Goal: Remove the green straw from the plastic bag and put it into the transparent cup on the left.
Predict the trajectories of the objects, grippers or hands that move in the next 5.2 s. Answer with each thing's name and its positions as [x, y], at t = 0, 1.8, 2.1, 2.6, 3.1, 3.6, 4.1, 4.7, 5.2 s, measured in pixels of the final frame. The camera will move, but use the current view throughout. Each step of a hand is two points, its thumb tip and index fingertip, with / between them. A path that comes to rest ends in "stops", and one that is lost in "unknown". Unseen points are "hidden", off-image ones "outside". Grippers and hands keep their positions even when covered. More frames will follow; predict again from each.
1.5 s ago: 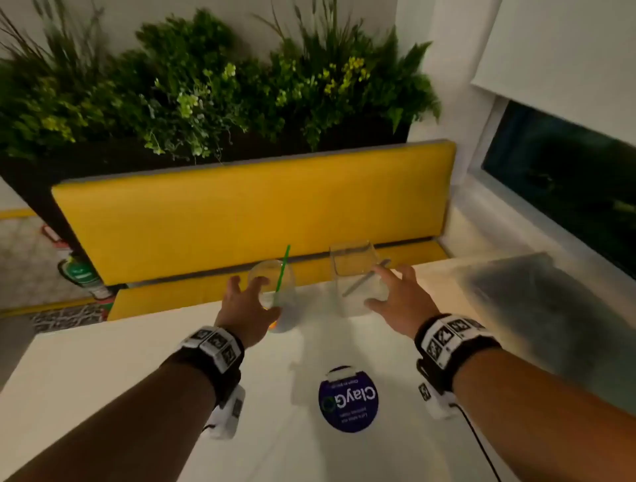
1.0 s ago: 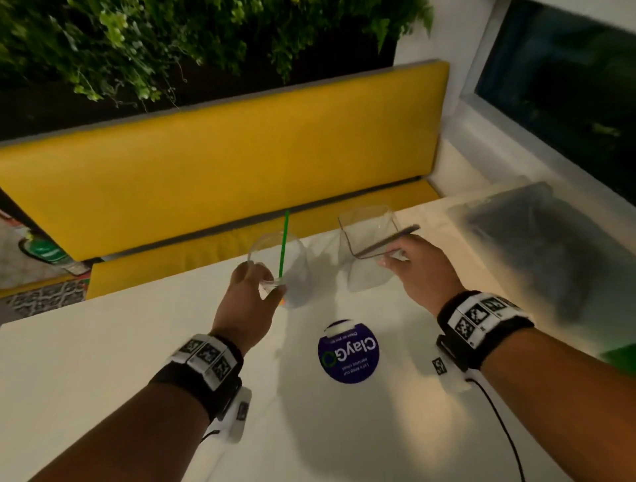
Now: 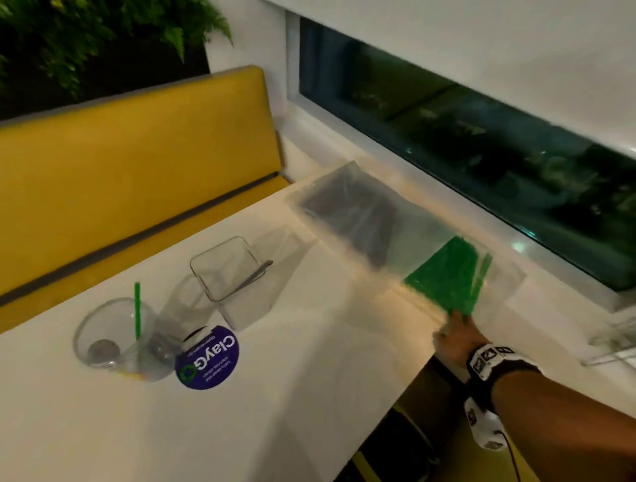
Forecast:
clear plastic bag of green straws: hidden hidden [190, 439] [152, 461] [128, 449] [107, 453] [152, 422] [177, 437] [191, 440]

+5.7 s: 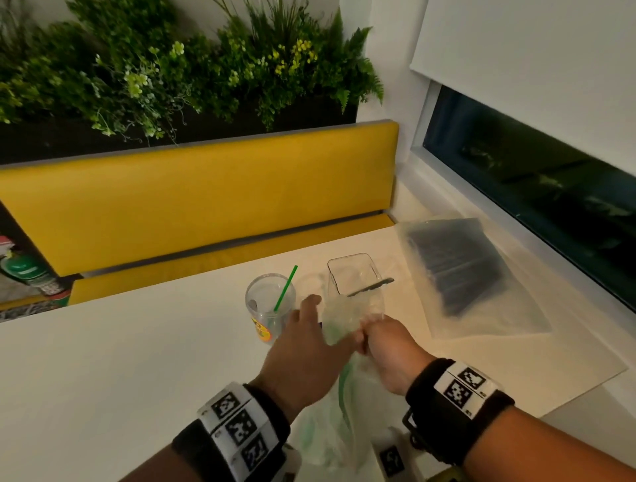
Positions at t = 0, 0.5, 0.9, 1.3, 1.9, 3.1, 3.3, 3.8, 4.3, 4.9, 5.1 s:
clear plastic bag of green straws: [343, 398] [335, 406] [346, 421] [347, 430] [358, 413] [341, 408] [329, 398] [317, 402] [323, 401] [334, 422] [333, 410]
bunch of green straws: hidden hidden hidden hidden [356, 372] [348, 359] [274, 268] [268, 284] stops
bunch of green straws: hidden hidden hidden hidden hidden hidden hidden hidden [339, 374] [338, 365] [322, 342]
left hand: [348, 329]/[321, 301] [304, 343]/[309, 356] [353, 374]/[358, 362] [350, 390]/[337, 367] [351, 389]/[340, 366] [347, 377]/[353, 368] [298, 259]/[299, 250] [280, 292]/[250, 269] [340, 379]/[335, 378] [338, 385]/[340, 377] [331, 362]/[335, 354]
right hand: [359, 330]/[354, 331] [348, 343]/[349, 350] [352, 354]/[352, 365] [343, 357]/[322, 325] [367, 339]/[360, 340] [368, 360]/[355, 353] [369, 359]/[354, 360] [354, 358]/[347, 358] [352, 367]/[341, 355] [367, 360]/[349, 353] [369, 356]/[350, 352]

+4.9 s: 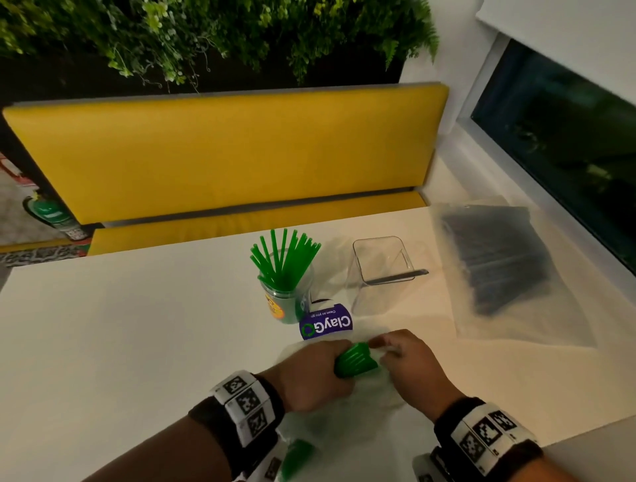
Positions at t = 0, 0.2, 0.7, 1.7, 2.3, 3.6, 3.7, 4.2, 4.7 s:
round transparent cup: [286, 296] [286, 296] [286, 296] [286, 296] [286, 296] [304, 311] [294, 308] [289, 318] [289, 318]
clear plastic bag of green straws: [343, 417] [342, 403] [329, 397] [327, 397] [326, 395] [292, 396] [292, 398] [300, 400] [317, 406]
bunch of green straws: [355, 361] [341, 338] [242, 216] hidden hidden hidden hidden hidden hidden
left hand: [353, 383]/[355, 374] [349, 361]/[354, 353] [267, 208]/[263, 211] [330, 252]/[321, 222] [305, 248]/[276, 236] [328, 289]/[328, 260] [314, 267]/[311, 257] [322, 266]/[306, 235] [347, 394]/[336, 391]
right hand: [386, 355]/[367, 346] [388, 351]/[367, 344] [384, 360]/[363, 358] [386, 363]/[365, 360] [384, 362]/[362, 361] [335, 341]/[309, 300] [335, 341]/[311, 296] [344, 347]/[325, 312] [362, 378]/[351, 388]

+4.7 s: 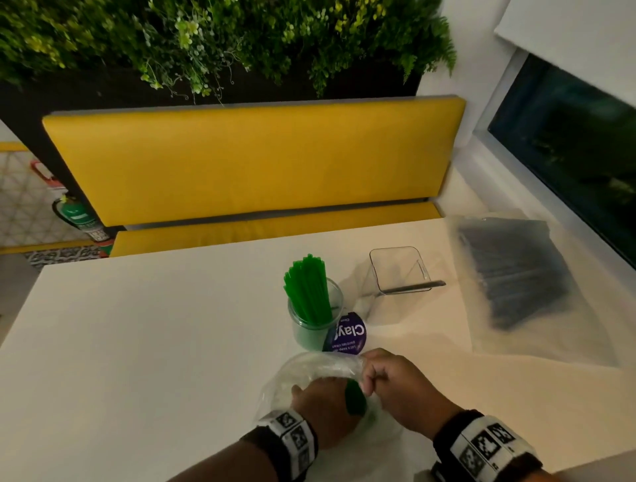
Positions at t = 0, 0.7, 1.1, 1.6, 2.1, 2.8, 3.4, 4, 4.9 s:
clear plastic bag of green straws: [333, 412] [339, 423] [312, 407] [312, 407] [312, 407] [348, 421] [359, 432] [358, 434] [320, 405]
bunch of green straws: [355, 398] [326, 350] [273, 245] hidden hidden hidden hidden hidden hidden
bunch of green straws: hidden hidden hidden hidden hidden [362, 399] [368, 398] [375, 394] [296, 263]
left hand: [361, 403]/[350, 400] [360, 345]/[362, 348] [294, 230]/[291, 228] [344, 287]/[307, 220] [349, 286]/[337, 251] [359, 413]/[352, 388] [360, 409]/[355, 401] [370, 421]/[377, 411] [317, 265]/[311, 262]
right hand: [377, 387]/[367, 397] [372, 369]/[364, 333] [344, 352]/[330, 308] [342, 352]/[331, 306] [346, 354]/[336, 305] [386, 381]/[377, 382] [386, 380]/[368, 380] [395, 362]/[376, 368] [334, 316]/[333, 321]

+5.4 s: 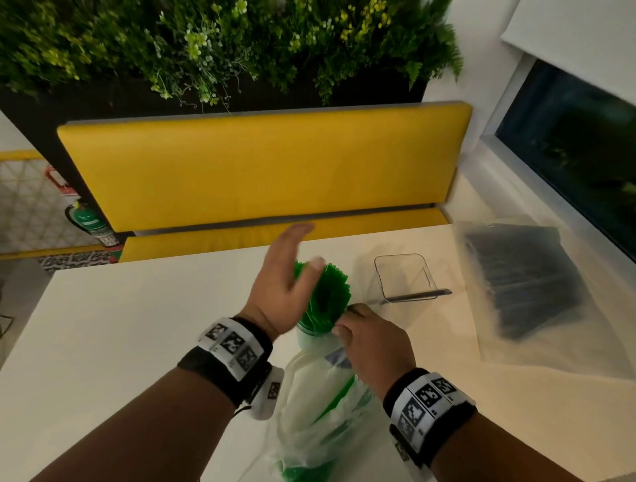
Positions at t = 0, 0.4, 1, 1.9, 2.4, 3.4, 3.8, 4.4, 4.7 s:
clear plastic bag of green straws: [323, 412] [323, 412] [359, 432] [355, 442] [347, 424] [347, 424] [347, 424] [353, 431] [355, 428]
bunch of green straws: hidden hidden hidden [367, 406] [283, 272] hidden hidden hidden hidden
left hand: [323, 263]/[314, 226] [360, 298]/[351, 289] [366, 391]/[377, 399] [369, 434]/[374, 432] [300, 245]/[297, 246] [370, 275]/[347, 223] [349, 290]/[340, 281] [367, 415]/[357, 386] [373, 421]/[357, 415]
right hand: [338, 323]/[338, 329] [341, 322]/[343, 325] [357, 364]/[364, 316] [385, 372]/[372, 365] [343, 335]/[342, 314] [338, 324]/[336, 323] [337, 322]/[336, 323] [354, 330]/[346, 312] [401, 425]/[393, 423]

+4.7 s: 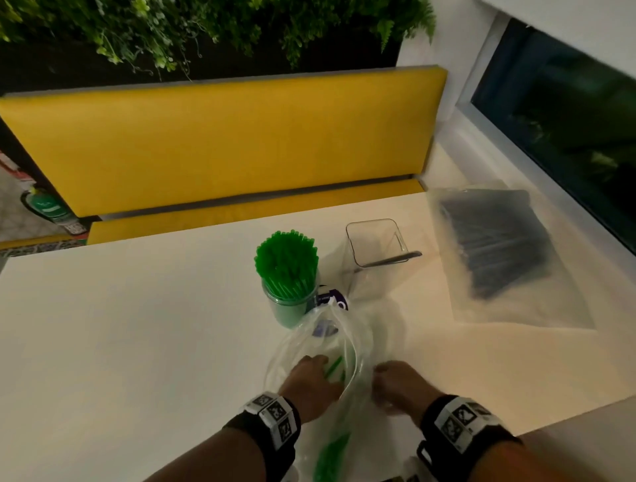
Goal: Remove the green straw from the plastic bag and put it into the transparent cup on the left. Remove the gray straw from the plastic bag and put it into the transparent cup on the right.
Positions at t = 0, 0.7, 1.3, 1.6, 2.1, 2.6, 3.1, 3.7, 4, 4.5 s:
clear plastic bag of green straws: [333, 393] [336, 386] [348, 388] [343, 367] [345, 366] [317, 377] [317, 377] [317, 377] [317, 377] [365, 365]
bunch of green straws: [334, 373] [327, 381] [339, 354] [261, 255] [210, 204] [235, 204] [281, 249] hidden hidden hidden
left hand: [348, 383]/[334, 380] [357, 354]/[361, 355] [344, 367]/[347, 372] [290, 243]/[300, 252] [228, 163]/[243, 208] [254, 181]/[261, 210] [313, 255]/[293, 229] [336, 247]/[325, 222] [333, 253]/[321, 229] [321, 423]/[326, 399]
right hand: [376, 385]/[369, 385] [358, 359]/[350, 352] [389, 358]/[385, 354] [402, 348]/[401, 360] [380, 321]/[382, 306] [308, 298]/[310, 299] [313, 297]/[313, 302] [312, 300]/[313, 300] [323, 310]/[321, 294] [382, 361]/[383, 342]

